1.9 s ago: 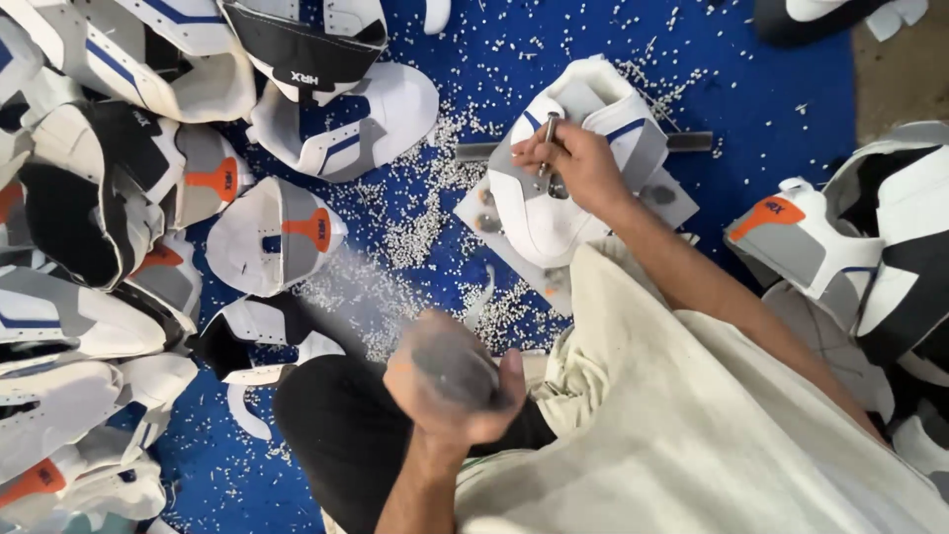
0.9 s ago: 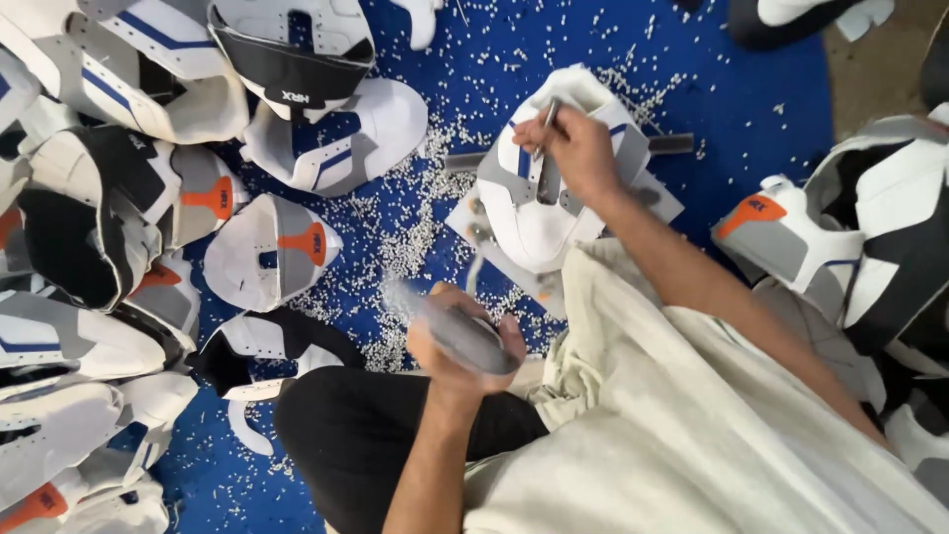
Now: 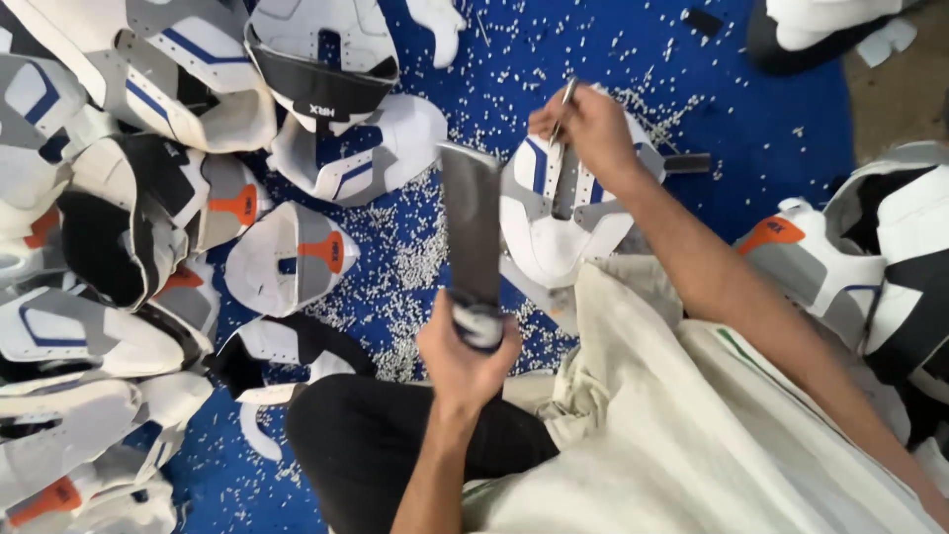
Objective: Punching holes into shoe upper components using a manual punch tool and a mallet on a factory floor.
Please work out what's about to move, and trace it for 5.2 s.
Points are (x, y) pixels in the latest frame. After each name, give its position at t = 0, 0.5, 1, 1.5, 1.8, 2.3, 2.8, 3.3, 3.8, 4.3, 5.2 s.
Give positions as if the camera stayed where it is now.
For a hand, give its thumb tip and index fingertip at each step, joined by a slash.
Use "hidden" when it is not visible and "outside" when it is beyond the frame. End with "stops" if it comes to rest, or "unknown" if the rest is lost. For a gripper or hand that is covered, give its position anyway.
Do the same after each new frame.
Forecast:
flat metal bar mallet with wrapped handle: (473, 252) (498, 283) (473, 362) (473, 362) (473, 362) (473, 362) (473, 362) (473, 362) (473, 362) (473, 362) (465, 356)
thin metal hole punch: (562, 110) (588, 112) hidden hidden hidden hidden hidden hidden hidden hidden (620, 156)
white and grey shoe upper with blue stripes: (571, 200) (571, 200) (587, 151) hidden hidden hidden hidden hidden hidden hidden hidden
white and grey shoe upper with orange heel: (813, 267) (813, 267) (816, 231) (749, 120) (522, 232) (568, 113) (556, 156) (547, 142) (569, 85) (585, 152) (575, 151)
long thin metal strip: (684, 163) (684, 163) (684, 163) (684, 163) (684, 163) (684, 163) (684, 163) (653, 149) (665, 153) (685, 160) (685, 160)
left hand: (513, 315)/(480, 304) (503, 347)/(474, 324) (543, 166)/(497, 145) (508, 235)/(539, 232) (444, 228)/(433, 207) (513, 118)/(521, 62) (527, 247)/(549, 207) (492, 194)/(463, 140) (512, 133)/(528, 82) (552, 243)/(571, 215) (542, 330)/(527, 283)
right hand: (559, 93)/(552, 101) (581, 118)/(583, 126) (819, 234)/(844, 213) (750, 248)/(765, 198) (631, 232)/(626, 224) (595, 116)/(591, 62) (601, 236)/(584, 193) (695, 161)/(685, 126) (637, 124)/(660, 48) (628, 235)/(604, 197) (608, 163)/(602, 157)

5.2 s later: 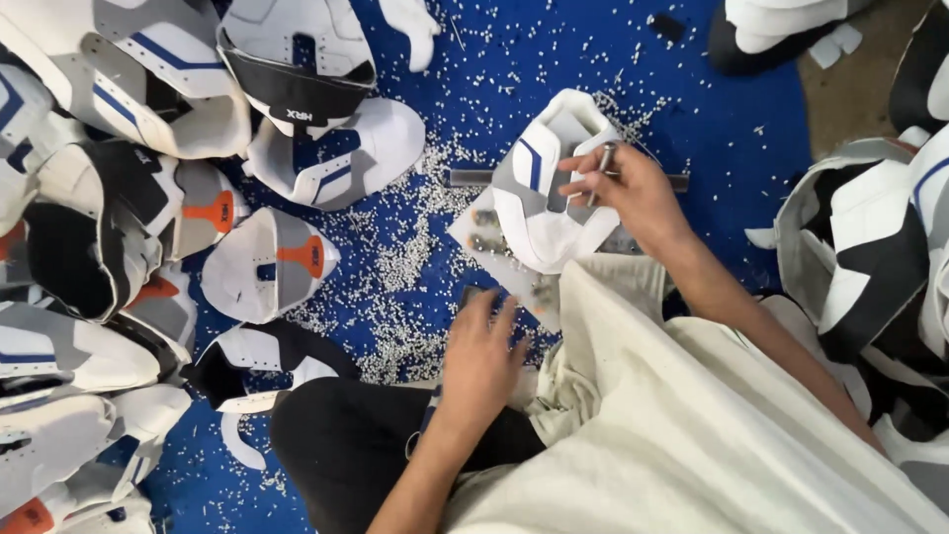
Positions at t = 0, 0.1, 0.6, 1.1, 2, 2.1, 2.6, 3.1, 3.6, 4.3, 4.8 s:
flat metal bar mallet with wrapped handle: (452, 371) (467, 339) (463, 306) (511, 261) (490, 357) (527, 271) (540, 239) (539, 241) (478, 286) (454, 290) (503, 257)
thin metal hole punch: (599, 174) (581, 181) (565, 189) (589, 169) (570, 168) (568, 194) (577, 169) (587, 143) (597, 116) (532, 176) (535, 174)
left hand: (525, 343)/(511, 297) (502, 376)/(473, 320) (488, 380)/(444, 306) (523, 329)/(495, 317) (532, 331)/(488, 312) (529, 316)/(504, 314) (535, 304)/(510, 276) (535, 304)/(509, 289) (536, 344)/(493, 314) (497, 347)/(462, 341) (511, 319)/(482, 309)
right hand: (587, 181)/(581, 175) (572, 182)/(570, 182) (561, 193)/(556, 194) (576, 162)/(567, 169) (564, 166)/(559, 173) (569, 196)/(554, 193) (572, 183)/(558, 180) (578, 168)/(560, 160) (588, 114)/(583, 127) (526, 176)/(521, 179) (528, 203)/(513, 195)

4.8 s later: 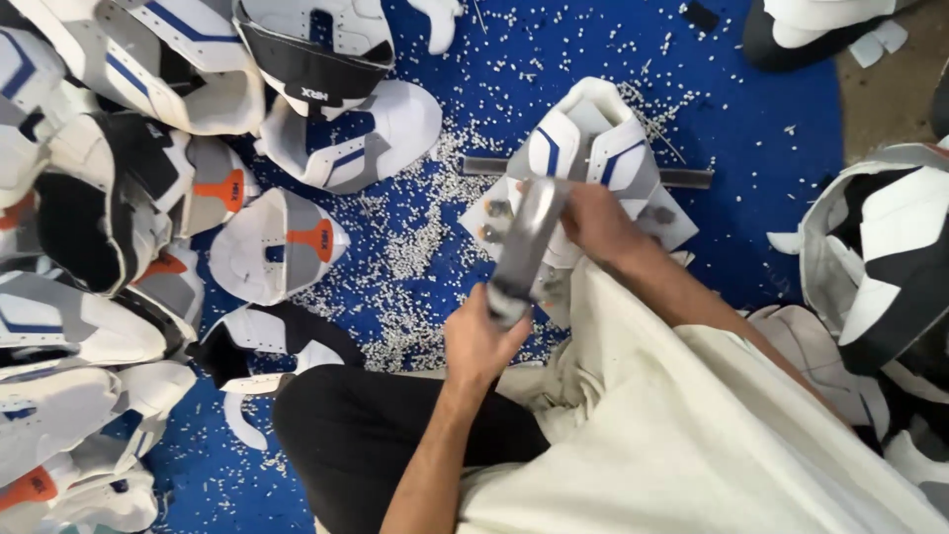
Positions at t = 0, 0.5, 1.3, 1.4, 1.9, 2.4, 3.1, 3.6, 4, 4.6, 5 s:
flat metal bar mallet with wrapped handle: (522, 252) (432, 454) (504, 245) (480, 290) (477, 295) (463, 327) (507, 364) stops
thin metal hole punch: (557, 166) (560, 164) (577, 122) (565, 132) (567, 120) (570, 106) (764, 113) hidden hidden hidden hidden
white and grey shoe upper with orange heel: (581, 163) (581, 163) (581, 163) (581, 163) (581, 163) (581, 163) (581, 163) (585, 87) outside hidden hidden
black and white shoe upper: hidden hidden hidden hidden hidden hidden hidden hidden outside (572, 221) (586, 75)
left hand: (527, 315)/(498, 303) (528, 370)/(481, 353) (532, 313)/(497, 300) (532, 329)/(497, 306) (530, 328)/(495, 312) (545, 341)/(461, 306) (479, 265)/(444, 235) (444, 84)/(512, 87) (455, 189)/(458, 132) (518, 223)/(507, 201) (532, 112)/(559, 68)
right hand: (548, 197)/(534, 188) (546, 168)/(541, 168) (564, 125)/(558, 133) (559, 125)/(553, 131) (558, 113)/(549, 117) (559, 98)/(554, 105) (747, 105)/(744, 85) outside outside (607, 212)/(645, 157) (635, 98)/(616, 51)

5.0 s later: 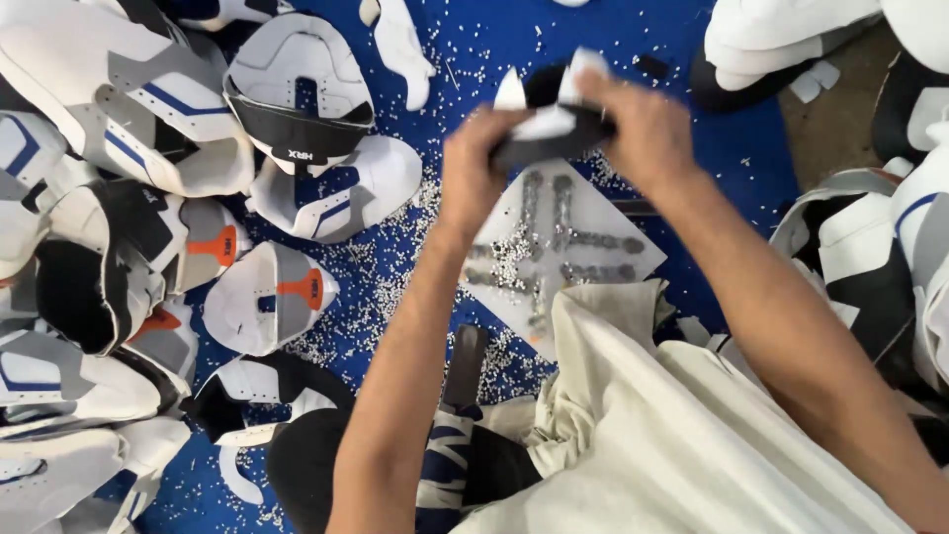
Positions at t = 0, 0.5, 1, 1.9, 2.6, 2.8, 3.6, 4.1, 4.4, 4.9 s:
flat metal bar mallet with wrapped handle: (454, 415) (454, 415) (465, 366) (523, 282) (516, 278) (465, 287) (513, 271) (515, 266) (417, 450) (446, 302)
thin metal hole punch: hidden hidden (560, 205) hidden hidden (561, 176) (565, 190) (576, 160) (568, 154) (531, 190)
black and white shoe upper: (549, 119) (545, 216) (533, 214) stops
left hand: (505, 152)/(526, 112) (537, 300)/(544, 272) (491, 415)/(457, 355) (530, 348)/(501, 331) (524, 342)/(501, 326) (514, 353)/(475, 336) (528, 330)/(497, 321) (533, 323)/(499, 314) (535, 365)/(481, 346) (488, 360)/(462, 356)
right hand: (600, 134)/(578, 93) (587, 298)/(560, 261) (548, 209)/(550, 210) (566, 229)/(549, 213) (555, 231)/(538, 215) (556, 172)/(548, 178) (567, 192)/(552, 198) (567, 160)/(559, 172) (559, 151)/(558, 163) (522, 192)/(522, 197)

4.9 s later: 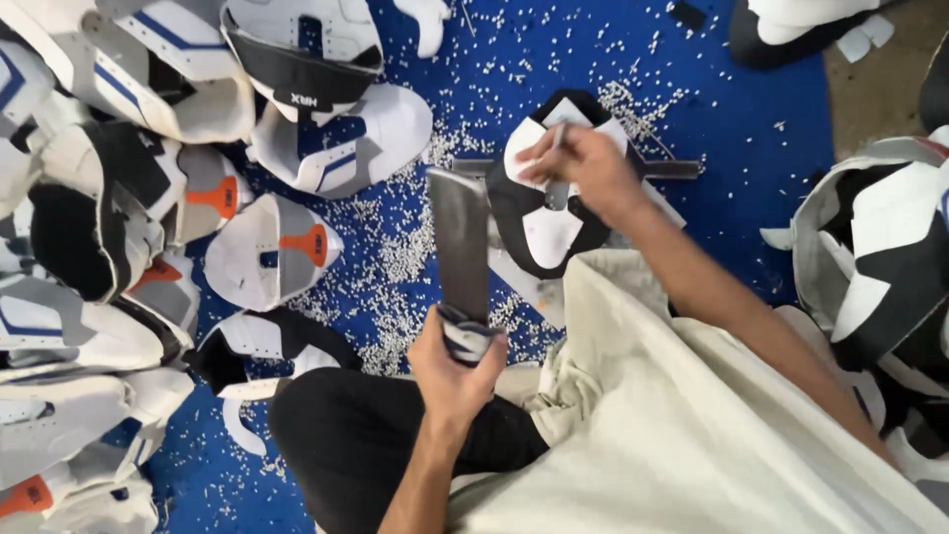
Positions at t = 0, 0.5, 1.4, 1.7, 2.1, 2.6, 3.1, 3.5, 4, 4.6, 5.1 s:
flat metal bar mallet with wrapped handle: (461, 267) (474, 335) (486, 256) (505, 242) (494, 246) (419, 432) (385, 427) (466, 291) (472, 337) stops
thin metal hole punch: (555, 151) (533, 188) (548, 128) (539, 143) (528, 163) (545, 128) (543, 114) (583, 103) outside hidden hidden
black and white shoe upper: (558, 187) (558, 187) (558, 187) (558, 187) (558, 187) (558, 187) (558, 187) (558, 187) (584, 159) outside outside
white and grey shoe upper with blue stripes: hidden hidden hidden hidden hidden hidden hidden hidden outside (508, 251) (576, 191)
left hand: (501, 331)/(473, 326) (510, 334)/(483, 326) (518, 325)/(477, 311) (516, 302)/(486, 292) (510, 310)/(482, 286) (513, 334)/(474, 317) (519, 356)/(455, 322) (486, 349)/(460, 336) (527, 165)/(494, 146) (467, 219)/(458, 176) (519, 183)/(534, 130)
right hand: (544, 154)/(544, 159) (537, 193)/(518, 188) (542, 140)/(533, 144) (538, 180)/(519, 163) (525, 166)/(514, 157) (533, 129)/(534, 134) (531, 106)/(532, 115) (594, 80)/(578, 95) outside (590, 283)/(583, 268) (605, 167)/(592, 114)

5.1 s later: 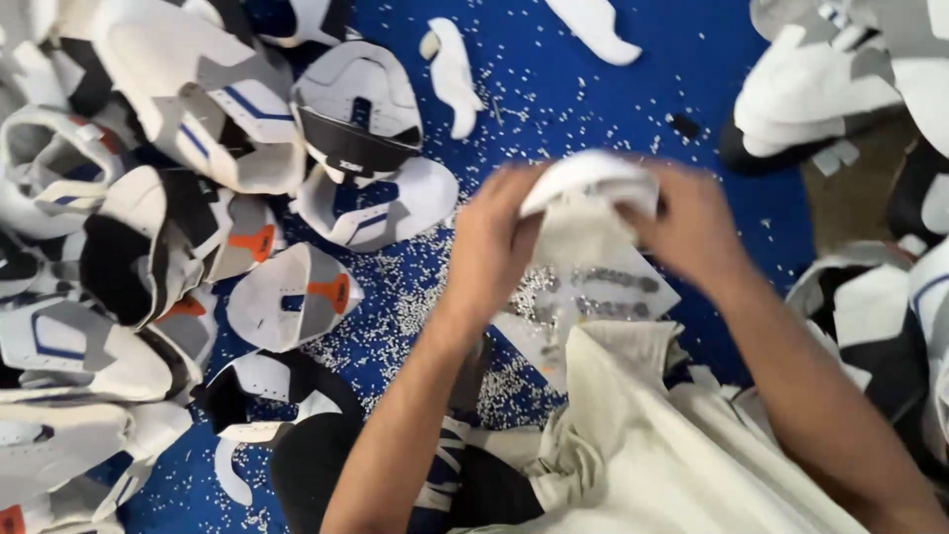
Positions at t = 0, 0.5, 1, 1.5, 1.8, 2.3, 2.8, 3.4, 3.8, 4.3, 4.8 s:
flat metal bar mallet with wrapped handle: (457, 423) (457, 423) (457, 423) (475, 360) (494, 336) (547, 294) (567, 253) (564, 239) (565, 251) (586, 239) (577, 238)
thin metal hole punch: hidden hidden hidden (638, 219) (598, 217) (582, 215) (592, 204) (597, 182) (605, 197) (610, 159) (614, 155)
white and grey shoe upper with blue stripes: (589, 215) (566, 200) (543, 217) (591, 206) stops
left hand: (536, 211)/(553, 168) (533, 288)/(557, 262) (553, 313)/(554, 284) (470, 413)/(455, 363) (474, 399)/(446, 341) (540, 396)/(485, 308) (545, 350)/(515, 328) (547, 344)/(513, 319) (548, 337)/(520, 318) (556, 340)/(524, 317) (543, 338)/(512, 322)
right hand: (610, 207)/(602, 161) (602, 291)/(580, 251) (597, 267)/(582, 254) (622, 222)/(619, 218) (587, 219)/(585, 220) (583, 224)/(569, 216) (587, 198)/(579, 201) (588, 182)/(581, 186) (592, 184)/(582, 184) (607, 156)/(599, 163) (614, 146)/(602, 156)

